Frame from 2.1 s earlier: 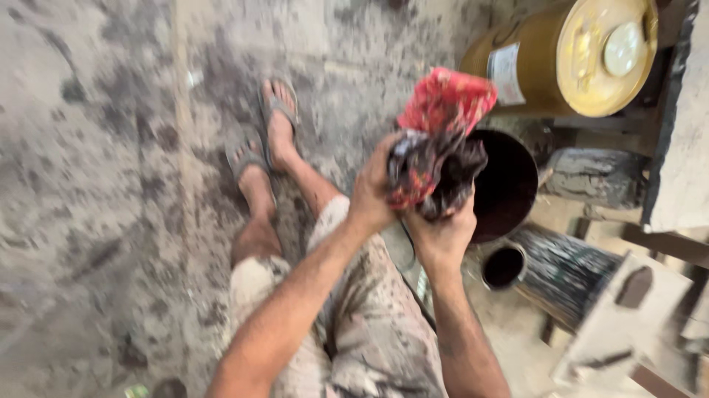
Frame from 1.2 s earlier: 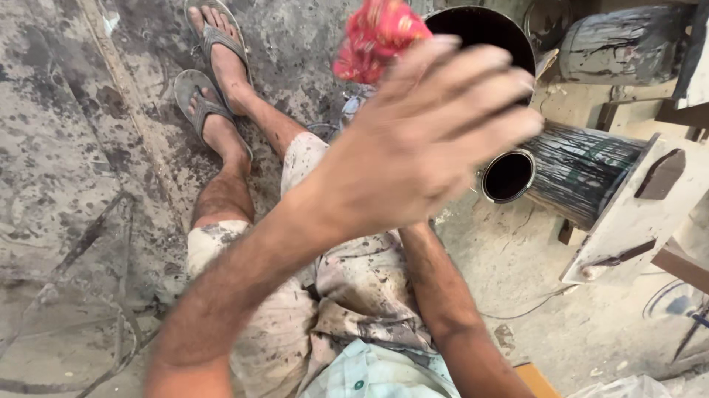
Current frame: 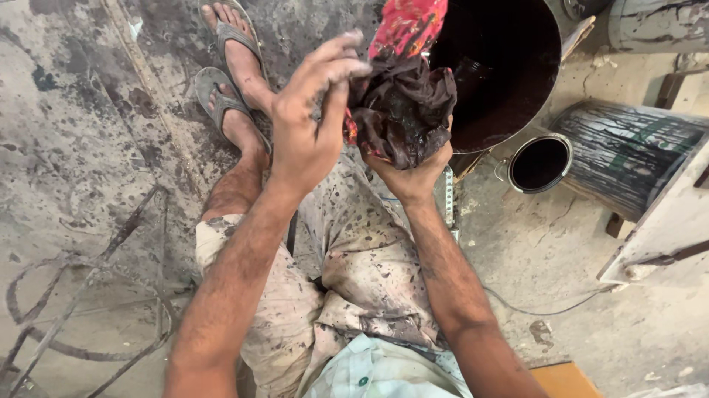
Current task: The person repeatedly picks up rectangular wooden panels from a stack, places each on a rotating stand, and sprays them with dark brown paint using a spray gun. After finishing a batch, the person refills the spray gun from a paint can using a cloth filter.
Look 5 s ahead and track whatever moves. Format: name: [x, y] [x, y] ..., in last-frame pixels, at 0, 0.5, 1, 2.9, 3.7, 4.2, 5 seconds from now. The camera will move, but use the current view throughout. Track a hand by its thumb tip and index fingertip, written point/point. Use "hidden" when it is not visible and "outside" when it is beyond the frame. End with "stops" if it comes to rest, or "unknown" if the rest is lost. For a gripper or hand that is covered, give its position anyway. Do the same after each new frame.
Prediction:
red floral filter cloth over spray gun cup: [403, 94] [423, 99] [422, 99] [361, 70] [388, 66] [393, 58] [403, 58]
round metal can of brown paint: hidden hidden hidden [421, 51] [508, 74] [492, 66] [495, 61]
left hand: [351, 88]/[358, 70] [396, 178]/[398, 74] [417, 149]/[396, 66] [384, 120]/[319, 33] [403, 118]/[366, 32] [406, 113]/[374, 22] [408, 115]/[381, 23]
right hand: [364, 147]/[412, 101] [382, 154]/[418, 118] [374, 165]/[424, 112] [434, 42]/[445, 41] [549, 101]/[552, 103] [546, 79]/[555, 79] [552, 63]/[563, 65]

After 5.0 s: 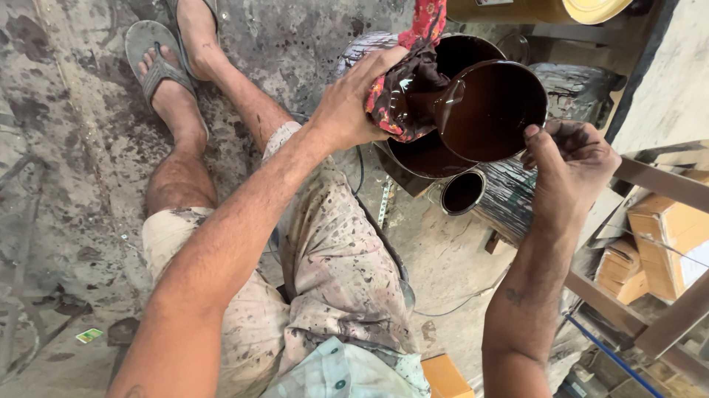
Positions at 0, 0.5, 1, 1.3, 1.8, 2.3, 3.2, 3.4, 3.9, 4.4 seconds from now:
left hand: [397, 137]/[399, 50] [406, 129]/[403, 43] [407, 133]/[406, 44] [407, 134]/[407, 45] stops

